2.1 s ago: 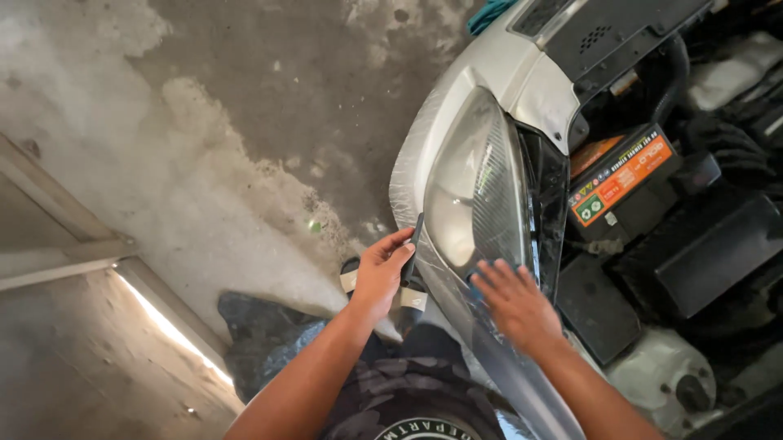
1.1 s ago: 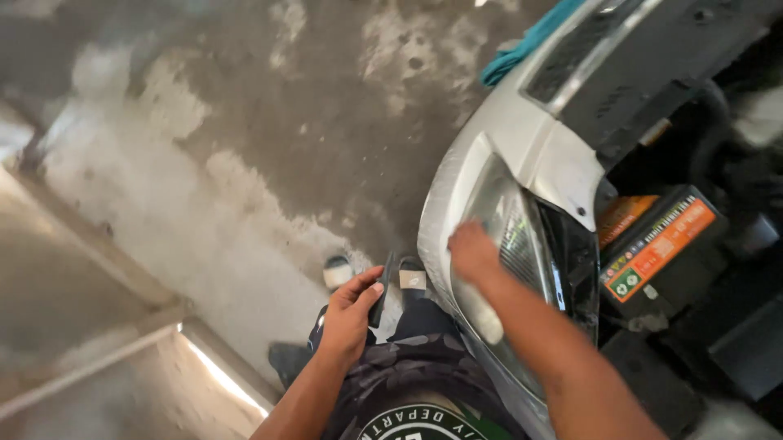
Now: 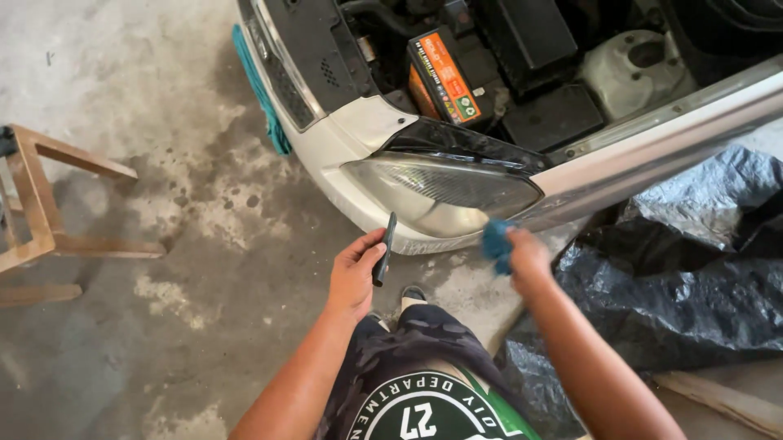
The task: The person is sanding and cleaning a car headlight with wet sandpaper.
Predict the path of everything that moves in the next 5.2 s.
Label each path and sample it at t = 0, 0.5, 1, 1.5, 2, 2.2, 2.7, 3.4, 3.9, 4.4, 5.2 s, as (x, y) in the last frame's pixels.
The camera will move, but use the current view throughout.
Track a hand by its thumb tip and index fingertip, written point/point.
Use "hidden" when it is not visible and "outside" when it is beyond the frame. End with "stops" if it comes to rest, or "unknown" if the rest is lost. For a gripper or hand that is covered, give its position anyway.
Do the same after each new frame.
black sandpaper block: (385, 249) (408, 235) (358, 225) (435, 260) (459, 273) (466, 279) (472, 229) (476, 196) (485, 195) (478, 199) (445, 190)
small blue cloth: (497, 246) (401, 277) (355, 223) (423, 179) (526, 188) (489, 201) (439, 172) (450, 166) stops
left hand: (381, 247)/(384, 233) (402, 252)/(404, 233) (342, 216)/(362, 222) (418, 184)/(414, 172) (509, 221)/(540, 202) (490, 229)/(513, 219) (419, 173)/(438, 170) (438, 165)/(452, 155) stops
right hand: (515, 228)/(505, 232) (415, 242)/(404, 238) (370, 221)/(370, 211) (449, 260)/(445, 249) (468, 270)/(463, 264) (476, 276)/(473, 272) (480, 223)/(487, 220) (476, 188)/(485, 191) (489, 186)/(498, 189) (469, 201)/(485, 199) (446, 185)/(456, 187)

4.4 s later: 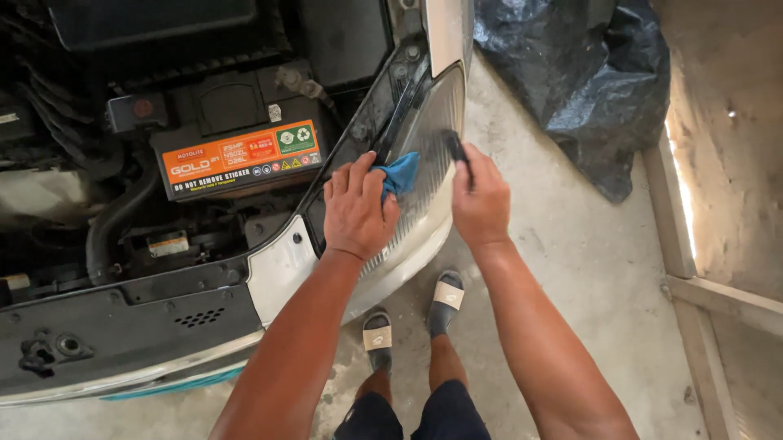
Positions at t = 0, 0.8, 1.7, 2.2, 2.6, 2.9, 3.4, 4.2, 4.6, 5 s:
black sandpaper block: (456, 153) (433, 199) (457, 148) (449, 163) (451, 133) (462, 100) (453, 127) (425, 181) (427, 170) (423, 180)
right hand: (454, 166)/(461, 144) (423, 194)/(433, 182) (454, 148)/(460, 130) (448, 166)/(454, 140) (454, 138)/(457, 107) (459, 114)/(465, 83) (451, 140)/(450, 105) (428, 190)/(420, 157) (428, 175)/(418, 146) (425, 190)/(415, 164)

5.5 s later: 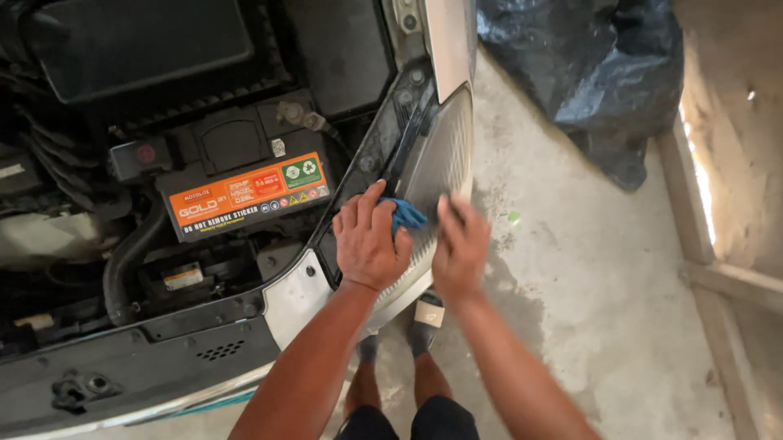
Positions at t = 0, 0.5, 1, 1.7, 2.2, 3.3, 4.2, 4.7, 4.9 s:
black sandpaper block: (450, 216) (452, 194) (449, 176) (433, 211) (419, 216) (422, 249) (432, 246) (430, 251) (446, 157)
small blue cloth: (405, 215) (403, 217) (403, 218) (399, 217) (369, 244) stops
left hand: (401, 229)/(390, 205) (402, 233)/(391, 207) (401, 232)/(390, 208) (390, 240)/(384, 215) (364, 252)/(359, 236) stops
right hand: (443, 222)/(442, 197) (451, 206)/(458, 182) (449, 187)/(449, 157) (430, 222)/(422, 194) (412, 227)/(402, 208) (410, 253)/(424, 235) (425, 252)/(435, 236) (424, 248)/(429, 229) (431, 165)/(434, 143)

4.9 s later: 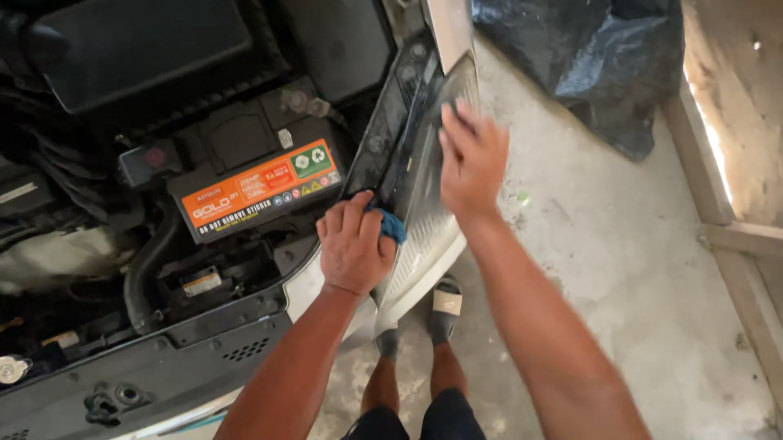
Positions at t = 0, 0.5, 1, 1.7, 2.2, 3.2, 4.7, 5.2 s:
black sandpaper block: (459, 123) (458, 115) (471, 105) (478, 180) (487, 167) (521, 265) (424, 250) (405, 276)
small blue cloth: (389, 225) (394, 226) (395, 225) (396, 224) (398, 224) (438, 124) (344, 211) (339, 211)
left hand: (383, 234)/(378, 216) (381, 233)/(378, 214) (383, 237)/(379, 217) (382, 233)/(380, 215) (386, 233)/(382, 215) (498, 169)/(500, 104) (354, 237)/(343, 211) (353, 239)/(339, 212)
right hand: (443, 134)/(445, 110) (448, 144)/(437, 122) (466, 127)/(463, 103) (474, 179)/(480, 161) (484, 168)/(490, 151) (526, 254)/(522, 240) (422, 258)/(419, 244) (400, 285)/(400, 273)

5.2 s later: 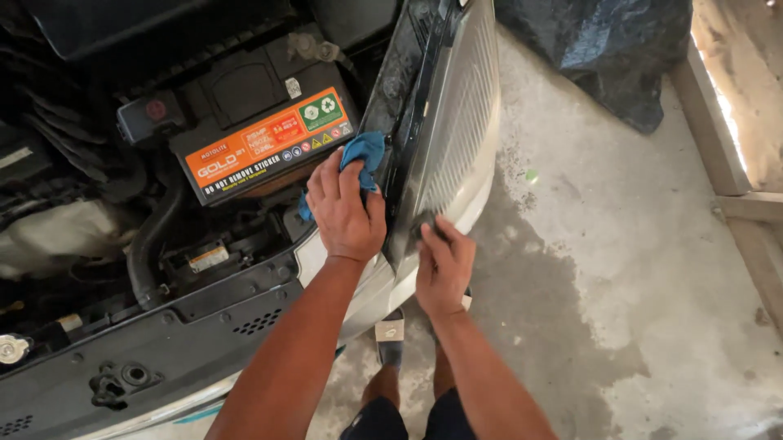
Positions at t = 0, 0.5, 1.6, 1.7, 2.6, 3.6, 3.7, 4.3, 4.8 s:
black sandpaper block: (429, 231) (425, 243) (433, 229) (466, 167) (438, 223) (428, 227) (429, 198) (432, 228) (431, 239)
right hand: (425, 242)/(424, 228) (420, 253)/(427, 237) (429, 239)/(424, 225) (473, 171)/(475, 155) (431, 236)/(431, 216) (429, 229)/(417, 208) (434, 220)/(419, 191) (429, 244)/(422, 224) (425, 249)/(429, 226)

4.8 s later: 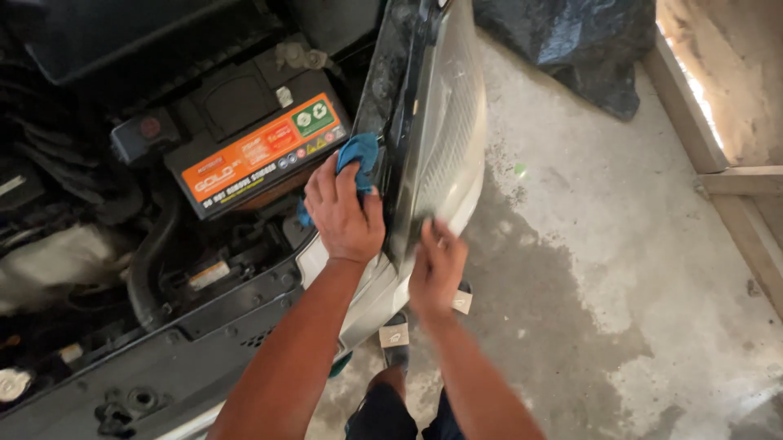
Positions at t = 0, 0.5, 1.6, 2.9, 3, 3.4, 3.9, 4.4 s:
black sandpaper block: (429, 233) (455, 194) (519, 185) (509, 283) (509, 289) (476, 246) (460, 205) (481, 155)
small blue cloth: (355, 160) (358, 179) (426, 177) (410, 244) (401, 268) (382, 175) (405, 140) (452, 40)
left hand: (371, 190)/(353, 161) (376, 208)/(372, 180) (453, 204)/(471, 172) (426, 292)/(434, 268) (405, 320)/(414, 296) (383, 205)/(387, 174) (407, 168)/(400, 137) (456, 77)/(452, 51)
right hand: (425, 244)/(427, 221) (450, 205)/(458, 181) (518, 175)/(521, 158) (513, 276)/(516, 262) (512, 282)/(516, 267) (468, 246)/(479, 227) (456, 208)/(471, 190) (471, 157)/(481, 137)

